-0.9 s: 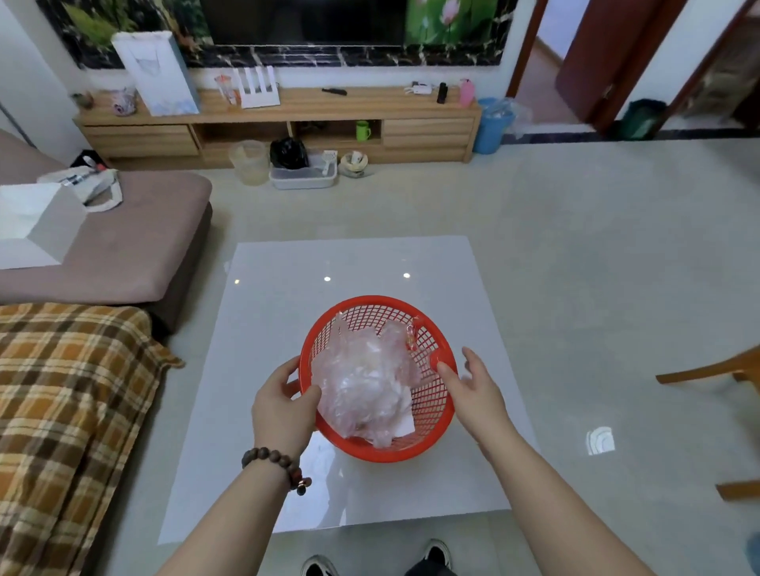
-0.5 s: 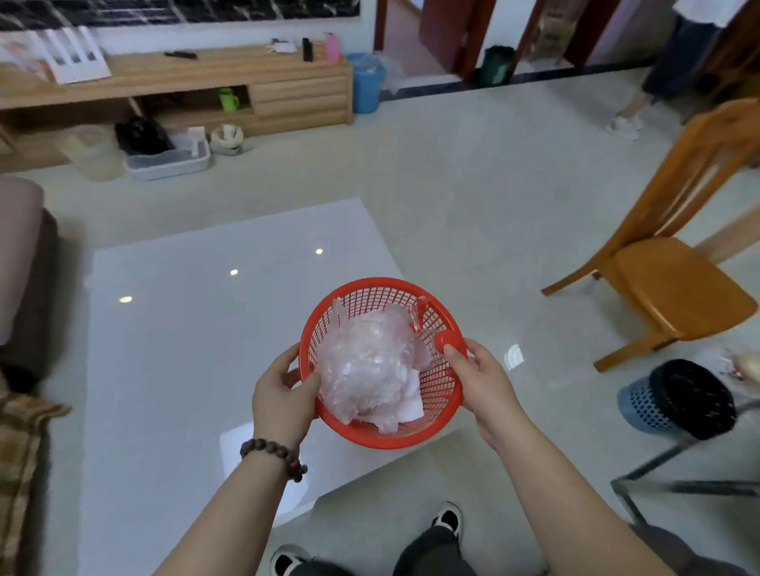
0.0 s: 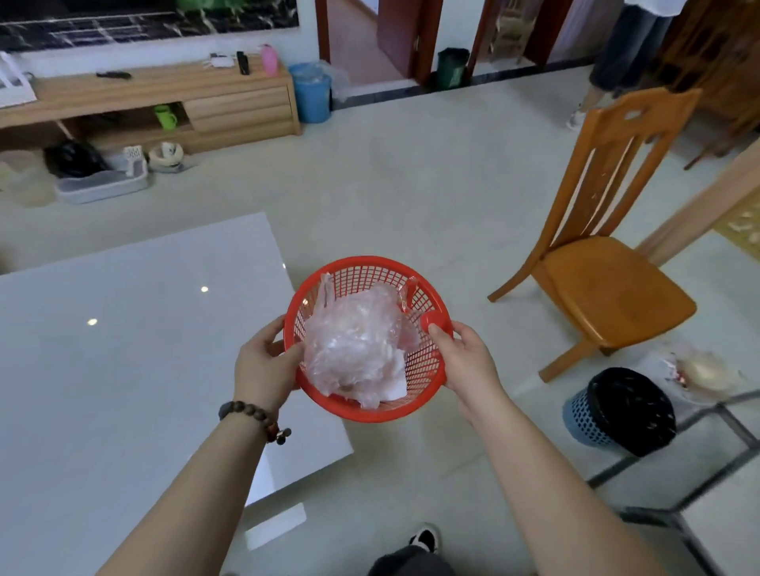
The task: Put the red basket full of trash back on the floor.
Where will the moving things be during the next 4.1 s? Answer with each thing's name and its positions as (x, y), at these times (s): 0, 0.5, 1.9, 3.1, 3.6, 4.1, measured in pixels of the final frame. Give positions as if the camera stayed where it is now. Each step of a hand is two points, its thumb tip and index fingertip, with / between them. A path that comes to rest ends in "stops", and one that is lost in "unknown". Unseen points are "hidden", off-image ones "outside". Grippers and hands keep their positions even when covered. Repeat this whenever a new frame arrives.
red plastic basket with trash: (368, 338) (426, 269) (305, 37) (204, 29) (214, 83) (217, 128)
left hand: (305, 347)/(304, 316) (379, 277)/(384, 250) (280, 46)/(275, 24) (182, 26)/(177, 33) (197, 86)/(198, 88) (204, 131)/(196, 133)
right hand: (429, 323)/(434, 318) (470, 253)/(470, 250) (325, 26)/(326, 29) (218, 17)/(225, 26) (225, 73)/(232, 80) (229, 121)/(234, 125)

